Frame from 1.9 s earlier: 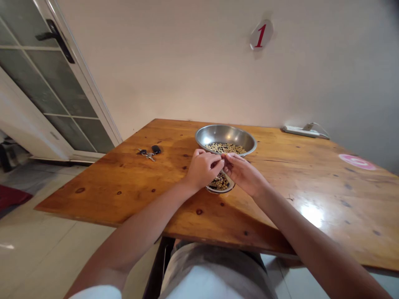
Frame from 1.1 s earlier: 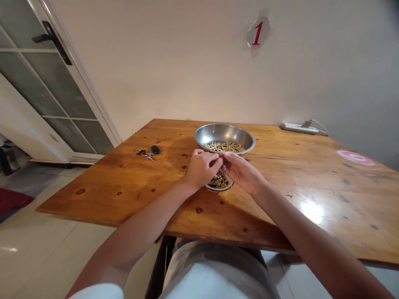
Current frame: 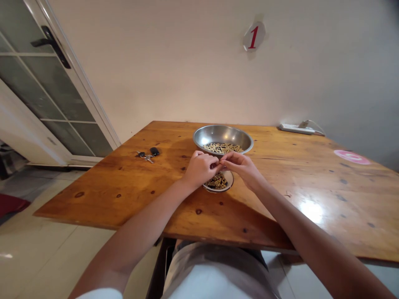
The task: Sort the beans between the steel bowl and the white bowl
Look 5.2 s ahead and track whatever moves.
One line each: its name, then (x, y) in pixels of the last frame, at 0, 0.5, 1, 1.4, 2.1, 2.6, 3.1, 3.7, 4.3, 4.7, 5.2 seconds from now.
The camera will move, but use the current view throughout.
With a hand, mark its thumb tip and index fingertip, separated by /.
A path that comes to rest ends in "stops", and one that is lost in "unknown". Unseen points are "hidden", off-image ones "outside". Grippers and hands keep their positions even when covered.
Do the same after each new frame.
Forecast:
left hand: (223, 163)/(216, 168) (210, 151)/(210, 159) (209, 149)/(208, 158) (222, 162)/(222, 161) (216, 156)/(215, 158) (215, 155)/(214, 157) (221, 161)/(220, 162) (220, 162)/(216, 167) (219, 162)/(214, 166) (219, 162)/(214, 166) (222, 160)/(218, 166)
right hand: (223, 162)/(223, 162) (223, 162)/(224, 163) (223, 162)/(225, 164) (225, 161)/(224, 160) (224, 154)/(222, 157) (225, 153)/(224, 156) (225, 155)/(225, 153) (228, 160)/(227, 157) (227, 159)/(226, 157) (226, 161)/(225, 157) (225, 161)/(222, 158)

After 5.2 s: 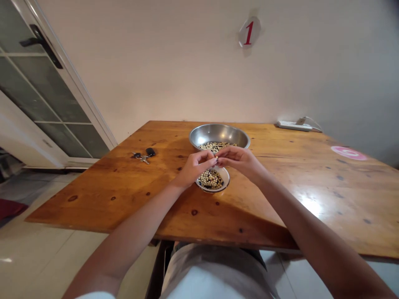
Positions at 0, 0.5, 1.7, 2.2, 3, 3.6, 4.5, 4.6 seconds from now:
left hand: (217, 160)/(213, 166) (220, 160)/(215, 164) (201, 144)/(205, 142) (210, 154)/(212, 153) (209, 140)/(211, 140) (205, 146)/(207, 145) (212, 153)/(215, 152) (211, 153)/(215, 151)
right hand: (219, 161)/(217, 157) (221, 156)/(220, 155) (231, 147)/(232, 149) (240, 141)/(241, 145) (229, 150)/(229, 152) (222, 156)/(219, 156) (224, 154)/(218, 153) (224, 154)/(218, 152)

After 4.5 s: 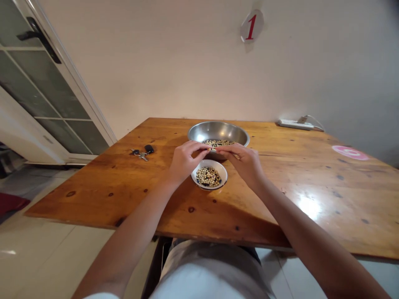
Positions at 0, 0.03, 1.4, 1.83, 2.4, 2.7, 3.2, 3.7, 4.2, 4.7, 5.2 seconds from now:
left hand: (209, 151)/(213, 149) (209, 151)/(212, 149) (212, 155)/(215, 151) (211, 155)/(216, 151) (209, 155)/(212, 152) (209, 155)/(211, 153) (213, 157)/(215, 154) (215, 157)/(215, 154) (214, 162)/(216, 158) (211, 154)/(213, 150) (214, 156)/(214, 155)
right hand: (222, 152)/(216, 150) (222, 151)/(216, 150) (221, 155)/(215, 153) (222, 155)/(216, 154) (221, 157)/(216, 156) (221, 156)/(216, 156) (221, 157)/(218, 157) (221, 158)/(218, 158) (216, 159)/(214, 162) stops

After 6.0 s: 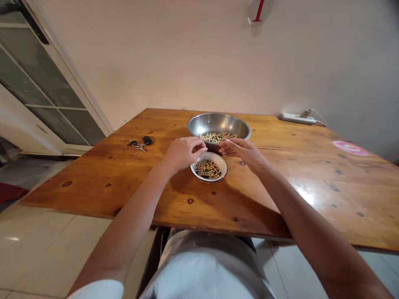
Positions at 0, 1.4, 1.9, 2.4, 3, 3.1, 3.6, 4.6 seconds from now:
left hand: (205, 149)/(203, 152) (215, 154)/(217, 146) (213, 155)/(209, 152) (215, 158)/(208, 154) (216, 153)/(214, 146) (213, 148)/(212, 148) (208, 150)/(205, 151) (202, 140)/(203, 141)
right hand: (225, 141)/(219, 146) (217, 154)/(217, 159) (217, 156)/(214, 159) (216, 156)/(213, 160) (218, 150)/(218, 157) (218, 150)/(217, 156) (226, 140)/(218, 142) (219, 140)/(217, 140)

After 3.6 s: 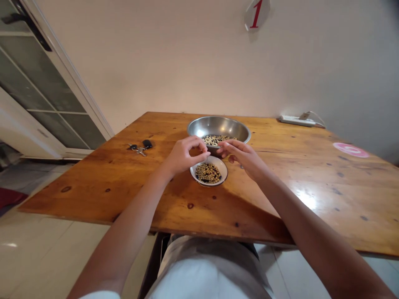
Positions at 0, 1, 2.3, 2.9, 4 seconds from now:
black bean: hidden hidden (227, 149) (219, 155) (218, 156)
left hand: (208, 154)/(205, 155) (202, 144)/(202, 145) (217, 159)/(208, 151) (221, 165)/(204, 157) (221, 163)/(207, 156)
right hand: (226, 144)/(218, 146) (219, 144)/(217, 143) (225, 151)/(221, 151) (220, 158)/(216, 156) (218, 160)/(216, 157)

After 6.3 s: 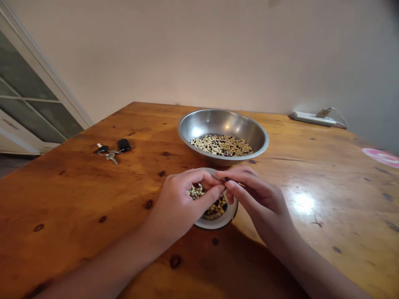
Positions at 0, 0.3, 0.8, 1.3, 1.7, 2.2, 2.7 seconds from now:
right hand: (228, 184)/(217, 174) (229, 185)/(221, 177) (228, 186)/(219, 179) (226, 187)/(219, 182) (226, 185)/(225, 186) (230, 179)/(223, 181) (223, 187)/(217, 190)

